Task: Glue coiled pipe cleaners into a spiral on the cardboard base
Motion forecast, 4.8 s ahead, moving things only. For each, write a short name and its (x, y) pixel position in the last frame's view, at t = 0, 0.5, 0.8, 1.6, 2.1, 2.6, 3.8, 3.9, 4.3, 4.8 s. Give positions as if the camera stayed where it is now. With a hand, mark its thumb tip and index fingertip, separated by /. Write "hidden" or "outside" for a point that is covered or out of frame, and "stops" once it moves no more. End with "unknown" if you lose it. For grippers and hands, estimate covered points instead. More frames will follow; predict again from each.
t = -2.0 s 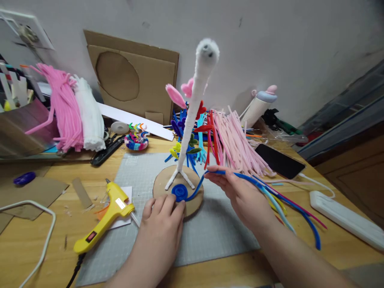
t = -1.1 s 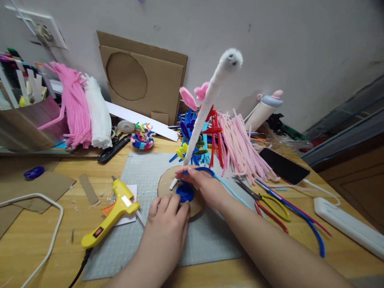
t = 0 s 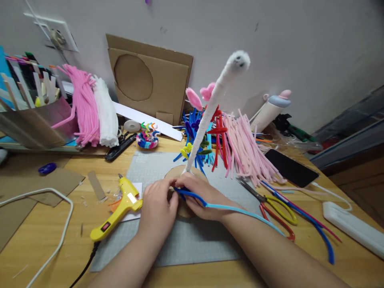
blue coiled pipe cleaner with light blue tail: (192, 195) (197, 208) (192, 218) (194, 225) (202, 225) (203, 231) stops
left hand: (173, 192)/(179, 184) (179, 198)/(184, 197) (177, 202)/(183, 201) (182, 208)/(188, 207) (188, 209)/(192, 208) (189, 213)/(193, 209) stops
right hand: (186, 197)/(175, 193) (199, 194)/(191, 184) (192, 201)/(185, 187) (193, 200)/(185, 187) (205, 186)/(196, 175) (186, 222)/(179, 189) (195, 211)/(187, 186) (193, 212)/(187, 187) (191, 210)/(182, 190) (192, 212)/(182, 199)

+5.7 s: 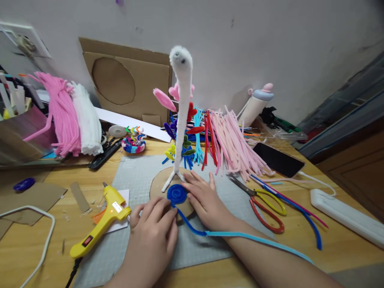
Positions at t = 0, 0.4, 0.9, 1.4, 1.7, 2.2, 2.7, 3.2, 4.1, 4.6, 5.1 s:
blue coiled pipe cleaner with light blue tail: (192, 229) (193, 231) (193, 235) (193, 235) (193, 236) (192, 240) (192, 239) (192, 236) (181, 207) (177, 195) hidden
yellow hot glue gun: (112, 211) (112, 211) (112, 211) (112, 211) (112, 211) (112, 211) (112, 211) (112, 211) (112, 211) (102, 203) (165, 217)
left hand: (174, 217)/(182, 213) (173, 219)/(182, 211) (174, 222)/(182, 211) (171, 224)/(181, 214) (172, 223)/(183, 212) (173, 223)/(182, 212) (171, 221)/(181, 213) (169, 220)/(180, 211) unknown
right hand: (189, 195)/(179, 185) (182, 210)/(172, 189) (177, 218)/(169, 195) (179, 214)/(169, 192) (178, 214)/(168, 194) (172, 224)/(167, 195) (175, 215)/(166, 195) (177, 215)/(169, 190) (147, 254)/(123, 254) (68, 253)/(84, 250) outside/(201, 258)

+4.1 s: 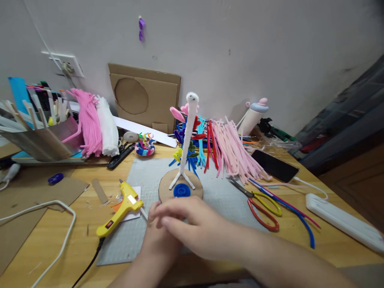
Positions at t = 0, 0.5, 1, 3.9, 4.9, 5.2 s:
blue coiled pipe cleaner with light blue tail: (186, 202) (182, 193) hidden (185, 233) (184, 229) (184, 230)
yellow hot glue gun: (127, 202) (121, 195) (176, 202) hidden (211, 196) (214, 193)
right hand: (164, 224)/(146, 223) (98, 230)/(107, 230) (197, 259)/(203, 227) unknown

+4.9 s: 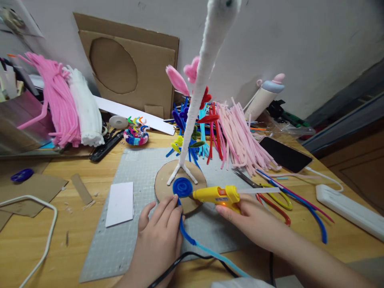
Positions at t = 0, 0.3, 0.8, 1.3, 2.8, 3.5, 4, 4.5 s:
blue coiled pipe cleaner with light blue tail: (187, 237) (186, 237) (186, 236) (186, 237) (189, 239) hidden hidden (198, 217)
yellow hot glue gun: (218, 194) (222, 191) (216, 181) (205, 174) (195, 197) (126, 189) (107, 202) (107, 202)
left hand: (181, 216)/(186, 210) (181, 216)/(186, 209) (180, 217)/(186, 208) (178, 218)/(184, 210) (177, 223)/(183, 216) unknown
right hand: (215, 204)/(206, 194) (218, 200)/(209, 193) (213, 190)/(206, 187) (199, 184)/(197, 183) (193, 212)/(189, 209) (126, 203)/(113, 207) (162, 263)/(148, 242) (208, 224)/(205, 227)

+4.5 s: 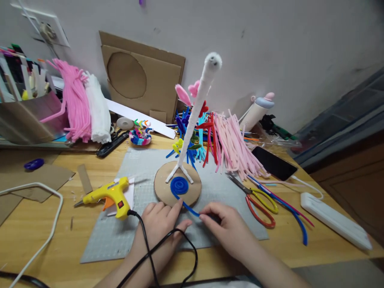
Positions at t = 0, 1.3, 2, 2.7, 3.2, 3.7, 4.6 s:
blue coiled pipe cleaner with light blue tail: (192, 211) (192, 186) (188, 184) (185, 182) (184, 182) (183, 191) (180, 202)
left hand: (187, 220)/(183, 202) (154, 243)/(169, 219) (182, 202)/(191, 193) (184, 205)/(191, 193) (185, 203)/(190, 193) (180, 196)/(186, 194) (176, 197)/(180, 195)
right hand: (201, 217)/(198, 220) (199, 179)/(199, 178) (194, 176)/(194, 175) (185, 171)/(185, 172) (182, 172)/(183, 177) (179, 176)/(180, 177) (179, 210)/(181, 183)

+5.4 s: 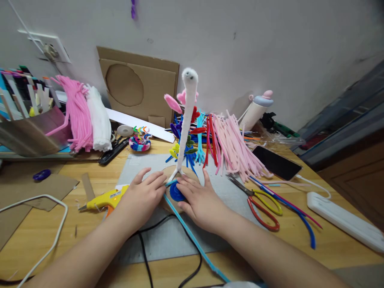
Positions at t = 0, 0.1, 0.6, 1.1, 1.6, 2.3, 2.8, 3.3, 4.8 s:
blue coiled pipe cleaner with light blue tail: (170, 203) (170, 204) (169, 208) (179, 217) (185, 216) (186, 216) (186, 216) (181, 210) (179, 205)
left hand: (161, 190)/(169, 190) (161, 191)/(168, 193) (164, 197)/(168, 197) (172, 209)/(176, 209) (176, 216)/(183, 211) (180, 224)/(187, 210) (176, 218)/(182, 205) (175, 214)/(180, 203) (173, 212)/(179, 205)
right hand: (177, 203)/(174, 187) (177, 200)/(173, 184) (177, 193)/(171, 183) (177, 194)/(171, 183) (180, 195)/(171, 183) (178, 201)/(168, 193) (178, 202)/(168, 194) (179, 200)/(171, 185) (173, 213)/(171, 183)

